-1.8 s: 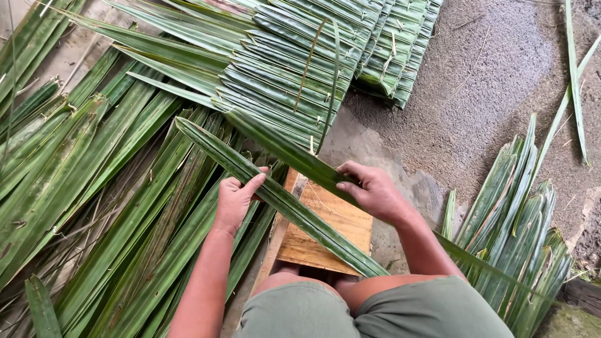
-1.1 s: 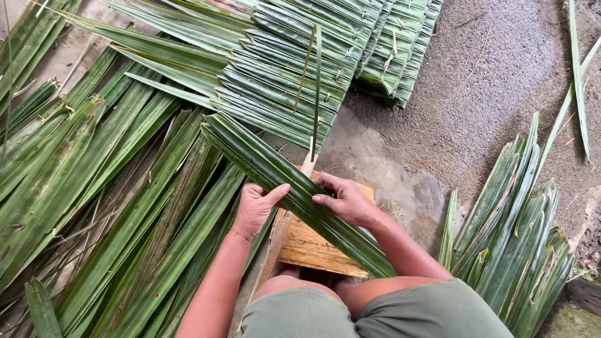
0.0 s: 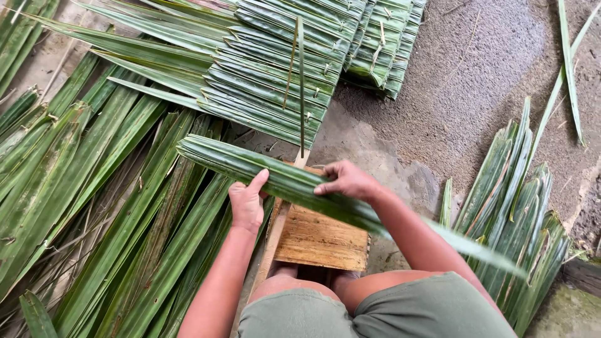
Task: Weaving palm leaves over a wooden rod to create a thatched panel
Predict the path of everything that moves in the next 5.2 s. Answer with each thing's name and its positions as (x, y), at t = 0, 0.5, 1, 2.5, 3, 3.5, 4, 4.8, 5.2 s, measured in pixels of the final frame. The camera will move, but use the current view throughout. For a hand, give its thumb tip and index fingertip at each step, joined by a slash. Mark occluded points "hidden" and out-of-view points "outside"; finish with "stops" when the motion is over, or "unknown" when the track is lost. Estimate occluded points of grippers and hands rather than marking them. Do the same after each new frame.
ribbed green palm leaf: (280, 187) (283, 164) (283, 163) (287, 150) (286, 150) (286, 152) (288, 151) (272, 147) (256, 143)
dark green palm leaf: (285, 176) (286, 153) (286, 152) (285, 139) (282, 137) (282, 138) (285, 137) (274, 134) (258, 128)
left hand: (266, 174)/(260, 172) (269, 153)/(264, 154) (270, 146)/(263, 147) (303, 138)/(294, 138) (305, 134)/(294, 131) (304, 135)/(293, 132) (302, 137)/(290, 133) (300, 138)/(291, 137) (296, 143)/(285, 155)
right hand: (313, 193)/(316, 183) (314, 171)/(316, 161) (311, 168)/(312, 160) (309, 156)/(307, 148) (311, 154)/(311, 146) (315, 152)/(319, 139) (314, 171)/(319, 151) (299, 145)/(308, 152) (295, 143)/(298, 143)

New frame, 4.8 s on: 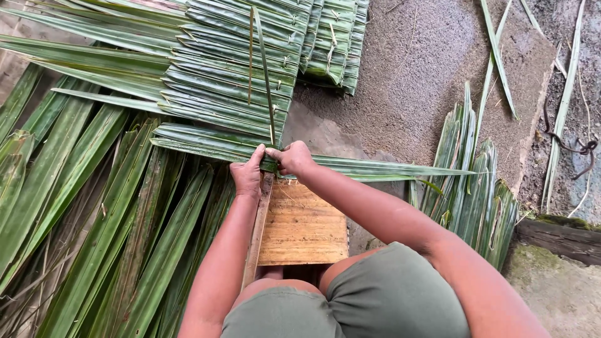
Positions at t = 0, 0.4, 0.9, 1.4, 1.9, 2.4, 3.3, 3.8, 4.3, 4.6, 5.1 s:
ribbed green palm leaf: (239, 155) (222, 153) (212, 152) (207, 151) (207, 158) (202, 164) (203, 167) (205, 165) (206, 154) stops
dark green palm leaf: (239, 142) (224, 138) (217, 136) (211, 137) (214, 140) (210, 144) (210, 148) (212, 147) (213, 139) stops
left hand: (266, 143)/(258, 143) (263, 148)/(254, 161) (194, 144)/(179, 150) (247, 135)/(246, 146) (251, 140)/(241, 148) (250, 149)/(239, 154) (251, 148)/(241, 153) (251, 147)/(244, 155) (250, 137)/(246, 147) (251, 138)/(246, 148) (258, 140)/(245, 144)
right hand: (266, 150)/(277, 155) (263, 149)/(265, 148) (262, 149)/(265, 148) (260, 149)/(263, 148) (272, 153)/(270, 160) (269, 154)/(269, 159) (275, 145)/(273, 148) (273, 159)/(270, 162) stops

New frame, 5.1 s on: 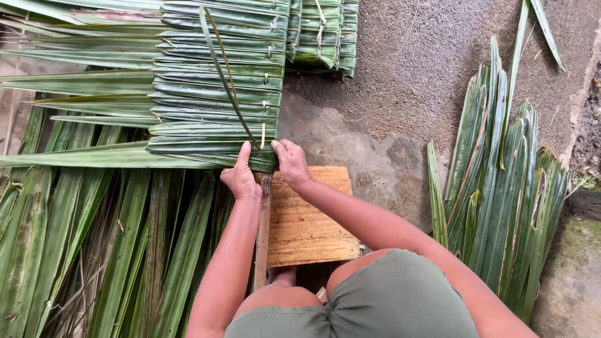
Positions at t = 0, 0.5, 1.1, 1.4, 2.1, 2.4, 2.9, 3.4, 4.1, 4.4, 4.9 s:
ribbed green palm leaf: (202, 155) (203, 158) (202, 164) (199, 171) (199, 168) (197, 165) (198, 164) (198, 151) stops
left hand: (250, 139)/(239, 144) (244, 141)/(238, 150) (250, 150)/(242, 163) (245, 150)/(238, 158) (241, 152)/(240, 162) (252, 155)/(244, 156) (251, 152)/(246, 157) (258, 132)/(252, 141) (256, 133)/(246, 137) (251, 139)/(247, 144) (250, 130)/(244, 137)
right hand: (273, 140)/(273, 154) (268, 150)/(274, 158) (262, 173)/(264, 164) (259, 168)/(256, 154) (269, 156)/(270, 157) (269, 154)/(271, 156) (262, 139)/(266, 141) (263, 130)/(267, 139) (264, 133)/(267, 133) (273, 148)/(275, 147) (259, 132)/(262, 132)

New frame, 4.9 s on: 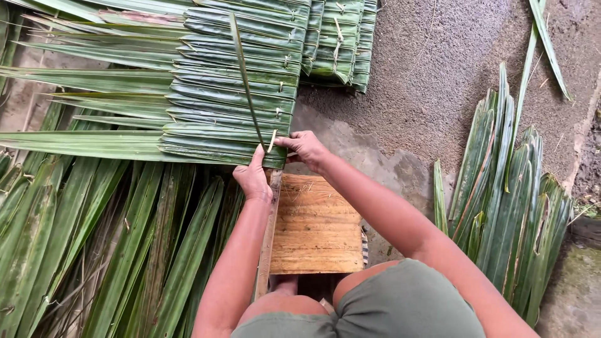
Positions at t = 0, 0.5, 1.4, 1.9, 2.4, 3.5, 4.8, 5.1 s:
ribbed green palm leaf: (208, 152) (211, 152) (209, 152) (205, 149) (203, 148) (205, 146) (196, 152) (198, 153)
thin stitching strip: (245, 80) (238, 91) (243, 87) (313, 86) (320, 126) (245, 154) (225, 180) (227, 183)
left hand: (263, 137)/(257, 144) (268, 135)/(263, 143) (270, 131)/(260, 144) (264, 136)/(256, 139) (267, 131)/(257, 143) (270, 135)/(258, 139) (263, 127)/(237, 150) (262, 130)/(236, 153)
right hand: (272, 140)/(274, 141) (269, 138)/(271, 135) (276, 101)/(278, 88) (258, 81)/(260, 82) (275, 130)/(277, 127) (274, 133)/(279, 129) (268, 150)/(271, 154) (268, 153)/(273, 153)

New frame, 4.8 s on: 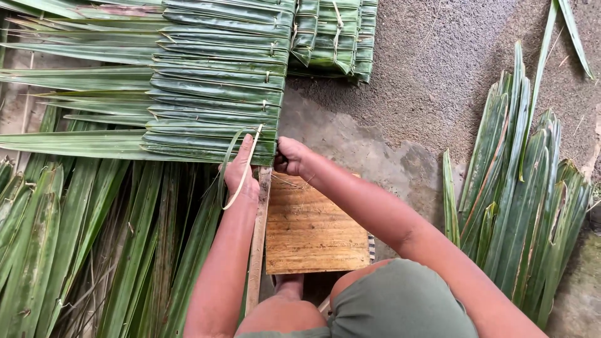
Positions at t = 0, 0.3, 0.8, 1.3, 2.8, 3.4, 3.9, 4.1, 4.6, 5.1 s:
ribbed green palm leaf: (193, 152) (195, 153) (194, 154) (196, 153) (200, 148) (196, 149) (198, 142) (189, 141) stops
dark green palm leaf: (194, 141) (196, 142) (196, 142) (198, 142) (200, 136) (195, 137) (197, 131) (187, 130) stops
thin stitching strip: (225, 178) (227, 181) (230, 184) (233, 183) (252, 175) (247, 156) (240, 111) (256, 103) (253, 113) (239, 108)
left hand: (260, 123)/(235, 148) (259, 127)/(234, 151) (260, 130)/(242, 151) (262, 130)/(255, 149) (267, 130)/(264, 143) (245, 134)/(244, 139) (246, 127)/(241, 137) (249, 119)/(245, 130) (252, 124)/(247, 132) (255, 125)/(252, 140)
right hand: (267, 145)/(271, 149) (268, 148)/(273, 149) (267, 148)/(273, 150) (266, 146)/(267, 154) (261, 169)/(260, 168) (270, 18)/outside (224, 117)/(222, 114) (226, 116)/(225, 110) (232, 120)/(232, 113) (261, 114)/(259, 109)

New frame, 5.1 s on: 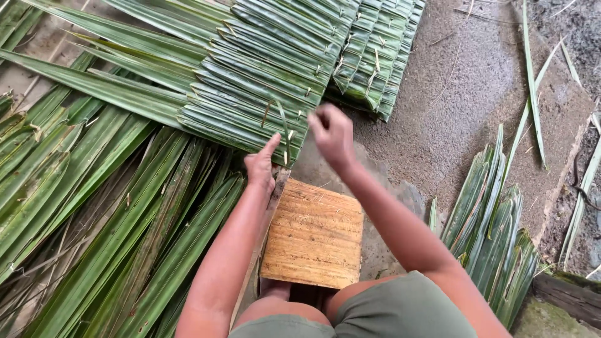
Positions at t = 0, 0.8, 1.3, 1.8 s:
ribbed green palm leaf: (221, 131) (234, 135) stops
dark green palm leaf: (224, 121) (239, 126) stops
thin stitching strip: (282, 113) (267, 117) (227, 120) (264, 108)
left hand: (282, 133)/(270, 146) (293, 150)/(285, 147) (297, 132)/(280, 131) (288, 166)/(303, 173)
right hand: (300, 123)/(299, 118) (287, 172)/(288, 179) (277, 183)/(280, 203) (327, 141)/(323, 133)

